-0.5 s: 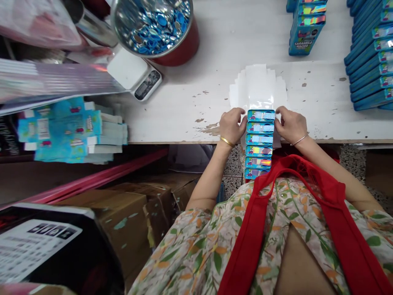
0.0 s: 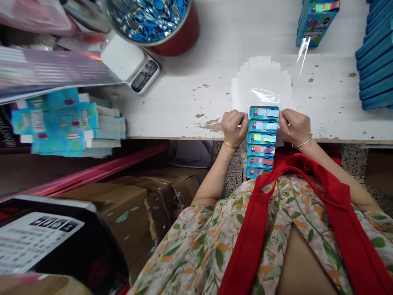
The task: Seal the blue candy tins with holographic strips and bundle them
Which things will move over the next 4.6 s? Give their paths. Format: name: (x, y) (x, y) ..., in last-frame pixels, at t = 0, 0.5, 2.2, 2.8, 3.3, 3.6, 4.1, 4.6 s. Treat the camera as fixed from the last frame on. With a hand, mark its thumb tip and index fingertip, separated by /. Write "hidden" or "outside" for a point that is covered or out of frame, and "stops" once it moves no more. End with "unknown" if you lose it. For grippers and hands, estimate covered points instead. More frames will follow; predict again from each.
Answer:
row of blue candy boxes in clear plastic wrap: (262, 143) (260, 144) (249, 152) (271, 116) (273, 112) (272, 108) (223, 102) (168, 100)
left hand: (246, 115)/(245, 122) (244, 128)/(246, 128) (256, 184)/(251, 185) (227, 115)/(226, 113) (244, 116)/(239, 113) (240, 113)/(237, 111) (189, 109)/(198, 112) (140, 101)/(144, 109)
right hand: (279, 114)/(280, 124) (277, 125)/(279, 132) (276, 152)/(282, 155) (307, 107)/(306, 116) (312, 99)/(313, 108) (311, 95)/(313, 106) (268, 77)/(277, 91) (196, 76)/(215, 86)

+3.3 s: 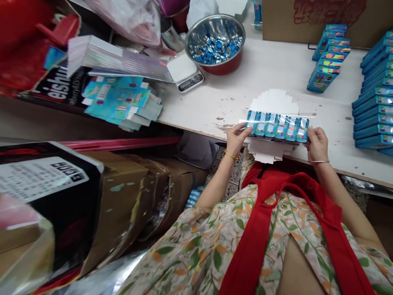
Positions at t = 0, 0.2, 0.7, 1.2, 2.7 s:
row of blue candy boxes in clear plastic wrap: (277, 128) (277, 125) (242, 112) (201, 103) (197, 104)
left hand: (254, 127)/(250, 125) (251, 124)/(249, 124) (215, 112)/(219, 117) (179, 100)/(179, 106) (260, 150)/(259, 149)
right hand: (310, 127)/(312, 136) (310, 124)/(312, 134) (279, 104)/(285, 116) (227, 93)/(238, 103) (284, 159)/(285, 135)

